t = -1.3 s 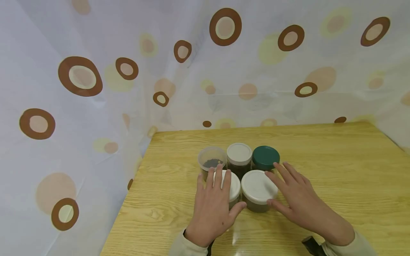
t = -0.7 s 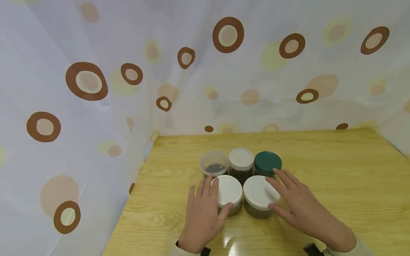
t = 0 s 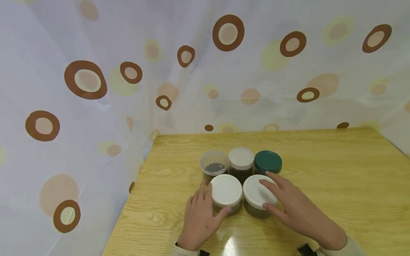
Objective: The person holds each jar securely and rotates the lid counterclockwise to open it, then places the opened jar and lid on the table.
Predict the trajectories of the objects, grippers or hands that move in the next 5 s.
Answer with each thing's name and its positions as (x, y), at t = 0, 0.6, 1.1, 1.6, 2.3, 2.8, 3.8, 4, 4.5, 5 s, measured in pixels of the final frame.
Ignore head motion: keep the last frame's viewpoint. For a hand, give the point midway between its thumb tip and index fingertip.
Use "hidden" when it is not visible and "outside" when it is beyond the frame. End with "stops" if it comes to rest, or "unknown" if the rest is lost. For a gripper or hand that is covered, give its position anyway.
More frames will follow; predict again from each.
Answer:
clear plastic jar of brown pellets: (231, 206) (231, 206) (229, 208) (228, 210) (227, 210) (230, 211) (236, 208) stops
white ribbed screw lid: (226, 190) (226, 190) (227, 191) (224, 192) (226, 190) (241, 197) (250, 196) (250, 195) (252, 197) (253, 199)
left hand: (225, 191) (224, 193) (229, 190) (228, 190) (228, 186) (239, 192) (245, 198) stops
right hand: (263, 190) (256, 193) (255, 194) (254, 195) (252, 191) (246, 194) (248, 187) (246, 189) (248, 191) (251, 188)

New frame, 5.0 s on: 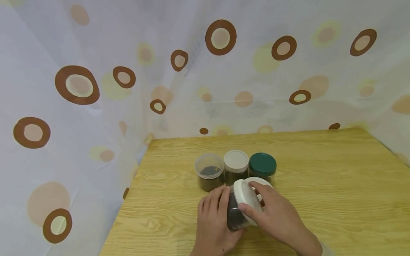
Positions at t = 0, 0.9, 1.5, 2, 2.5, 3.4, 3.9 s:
right hand: (246, 191) (244, 192) (242, 193) (243, 192) (238, 198) (243, 191) (244, 192)

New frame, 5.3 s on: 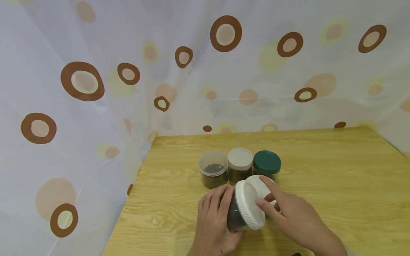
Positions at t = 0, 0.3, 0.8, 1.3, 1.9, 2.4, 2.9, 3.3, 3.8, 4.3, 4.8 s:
right hand: (259, 187) (255, 194) (252, 202) (261, 186) (253, 198) (252, 204) (256, 189) (252, 192) (250, 204) (251, 205) (254, 204)

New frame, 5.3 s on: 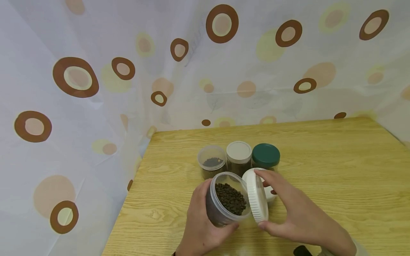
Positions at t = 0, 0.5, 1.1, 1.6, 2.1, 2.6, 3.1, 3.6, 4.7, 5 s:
clear plastic jar of brown pellets: (226, 200) (197, 182) (178, 158) (179, 155) stops
white ribbed screw lid: (257, 198) (275, 192) (288, 189) (289, 191) (289, 195) (293, 196) (312, 185) (318, 164) (317, 153) (317, 155)
left hand: (230, 196) (201, 178) (183, 156) (184, 154) (181, 155) (181, 157) (176, 164) (185, 162) (201, 173) (201, 174)
right hand: (259, 193) (273, 188) (286, 186) (288, 188) (285, 191) (290, 190) (308, 180) (313, 160) (315, 153) (317, 156)

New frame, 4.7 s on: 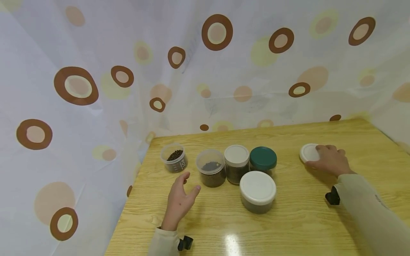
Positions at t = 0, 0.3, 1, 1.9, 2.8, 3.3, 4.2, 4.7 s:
left hand: (199, 176) (199, 177) (200, 179) (202, 173) (211, 164) stops
right hand: (312, 154) (313, 157) (313, 153) (305, 143) (283, 158) (276, 164) (273, 167) (273, 167)

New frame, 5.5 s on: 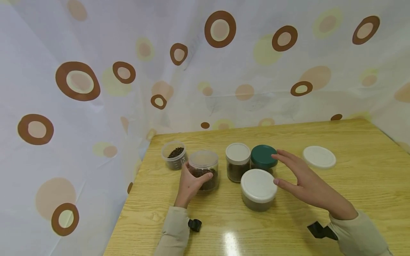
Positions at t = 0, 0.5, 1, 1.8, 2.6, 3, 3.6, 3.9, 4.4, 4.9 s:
clear jar with translucent lid: (204, 170) (206, 165) (221, 167) (236, 176) (244, 178) (242, 179) (244, 180) (244, 180) (240, 186) (240, 186)
left hand: (206, 164) (209, 159) (224, 167) (238, 174) (242, 177) (241, 180) (240, 181) (241, 181) (242, 186) (240, 187)
right hand: (274, 167) (271, 168) (264, 169) (249, 172) (251, 168) (249, 171) (248, 168) (245, 169) (242, 179) (242, 184)

